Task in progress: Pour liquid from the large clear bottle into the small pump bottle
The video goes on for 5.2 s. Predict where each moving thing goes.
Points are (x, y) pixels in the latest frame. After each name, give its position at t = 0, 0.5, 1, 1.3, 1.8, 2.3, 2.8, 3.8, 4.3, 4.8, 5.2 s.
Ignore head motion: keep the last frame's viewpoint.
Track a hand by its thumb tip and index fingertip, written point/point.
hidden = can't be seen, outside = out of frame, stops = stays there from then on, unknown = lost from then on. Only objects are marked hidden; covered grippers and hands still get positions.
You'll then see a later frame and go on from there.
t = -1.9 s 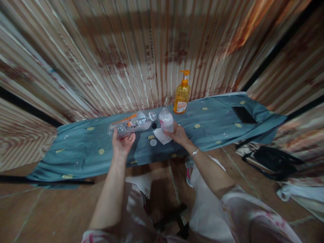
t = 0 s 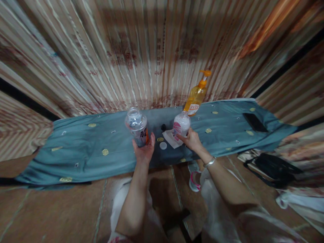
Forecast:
small bottle with pink label: (181, 126) (181, 124) (176, 123) (169, 123) (157, 124) (156, 124) (158, 124) (176, 127) stops
white tissue: (172, 139) (172, 139) (172, 139) (172, 139) (172, 139) (172, 139) (176, 134) (181, 113) (182, 114) (182, 113) (181, 112)
left hand: (134, 138)/(149, 133) (173, 145)/(162, 134) unknown
right hand: (177, 135)/(183, 130) (176, 134)/(181, 130) (171, 134)/(176, 129) (166, 137)/(170, 125) (187, 131)/(189, 129) (171, 139)/(172, 131) (181, 134)/(179, 133) (187, 121)/(182, 115) (182, 135)/(175, 124) (169, 119)/(167, 121) (182, 110)/(180, 112)

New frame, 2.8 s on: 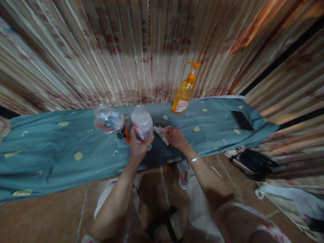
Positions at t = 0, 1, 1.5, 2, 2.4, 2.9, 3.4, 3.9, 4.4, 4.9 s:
small bottle with pink label: (142, 124) (162, 127) (162, 126) (162, 126) (163, 125) (158, 127) (157, 125) (155, 123) (155, 123) (157, 125)
white tissue: (162, 134) (165, 112) (164, 115) (165, 113) (166, 111) (160, 117) (155, 112) (169, 133) (168, 133) (172, 129)
left hand: (153, 136)/(138, 126) (169, 139)/(156, 126) unknown
right hand: (168, 133)/(166, 133) (172, 122)/(168, 114) (165, 139)/(156, 126) (152, 119)/(150, 121) (167, 109)/(165, 111) (160, 140)/(151, 132) (157, 114)/(156, 116) (166, 130)/(165, 129) (167, 134)/(164, 127) (172, 131)/(167, 123)

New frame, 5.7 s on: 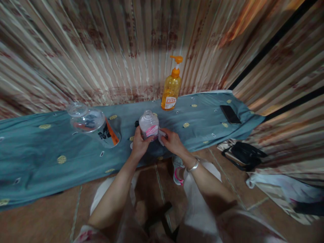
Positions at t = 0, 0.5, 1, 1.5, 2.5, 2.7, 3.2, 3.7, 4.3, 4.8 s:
small bottle with pink label: (149, 125) (146, 124) (127, 124) (128, 127) (130, 131) (130, 131) (133, 130) stops
white tissue: (161, 136) (162, 129) (164, 133) stops
black bottle cap: (137, 124) hidden hidden hidden hidden (140, 119) (126, 117) stops
left hand: (154, 136)/(146, 125) (152, 132)/(143, 126) (137, 133)/(125, 125) (137, 135)/(126, 130) (135, 140)/(126, 133) (135, 140)/(127, 132) (137, 140)/(129, 130) stops
right hand: (162, 136)/(158, 128) (161, 138)/(159, 128) (139, 148)/(138, 140) (141, 150)/(136, 147) (133, 127)/(134, 130) (136, 123)/(136, 124) (131, 121)/(121, 118) (128, 122)/(129, 120) (129, 124)/(128, 120) (125, 123)/(129, 117)

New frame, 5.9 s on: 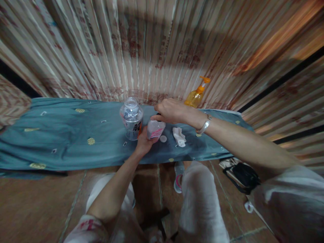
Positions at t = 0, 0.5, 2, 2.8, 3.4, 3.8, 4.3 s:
small bottle with pink label: (156, 128) (156, 129) (155, 129) (178, 119) (206, 115) (203, 112) (203, 111)
black bottle cap: (158, 114) (159, 116) (158, 115) (177, 113) (210, 107) (205, 103) (205, 102)
left hand: (157, 138)/(152, 128) (157, 138)/(152, 128) (157, 138)/(151, 127) (166, 131)/(161, 120) (188, 131)/(183, 118) (190, 129)/(186, 116) (190, 130)/(187, 118)
right hand: (154, 118)/(157, 112) (157, 120)/(154, 113) (154, 119)/(151, 110) (162, 128)/(169, 112) (191, 119)/(197, 114) (189, 115)/(194, 109) (191, 114)/(198, 105)

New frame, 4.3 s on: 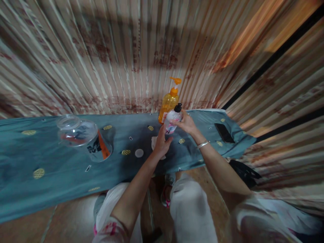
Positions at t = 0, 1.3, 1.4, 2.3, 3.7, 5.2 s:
large clear bottle with orange label: (86, 139) (86, 139) (86, 139) (120, 141) (126, 140) (129, 143)
small bottle with pink label: (173, 121) (122, 153) stops
white tissue: (156, 145) (156, 145) (156, 145) (156, 145) (156, 145) (135, 125)
black bottle cap: (178, 107) (172, 112) stops
white bottle cap: (139, 153) (137, 151) (137, 151) (116, 134) (129, 139) (126, 119)
left hand: (171, 138)/(166, 124) (107, 169)/(81, 151) (104, 164)/(49, 149) (122, 152)/(109, 134) (128, 152)/(116, 134) (133, 152)/(123, 139)
right hand: (169, 121)/(177, 109) (139, 156)/(137, 150) (137, 154)/(137, 145) (120, 141)/(110, 127) (127, 146)/(127, 130) (136, 129)/(136, 117)

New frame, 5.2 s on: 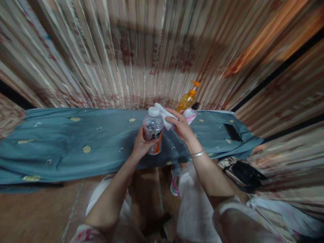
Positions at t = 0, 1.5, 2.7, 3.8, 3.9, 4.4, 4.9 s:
large clear bottle with orange label: (154, 132) (151, 142) (147, 140) (147, 144) (144, 143) (119, 128) (132, 126)
white tissue: (165, 115) (154, 119) (156, 131) (149, 135) (157, 140) (184, 133) (161, 136)
white bottle cap: (154, 111) (144, 115) (137, 113) (140, 117) (132, 116) (110, 107) (129, 108)
left hand: (158, 139)/(149, 128) (154, 139)/(145, 128) (140, 130)/(137, 127) (150, 140)/(144, 133) (146, 137)/(141, 133) (132, 131)/(110, 119) (142, 131)/(123, 116)
right hand: (166, 119)/(164, 110) (156, 127)/(153, 117) (156, 137)/(154, 129) (154, 149)/(146, 138) (160, 150)/(153, 139) (182, 139)/(181, 132) (159, 146)/(162, 135)

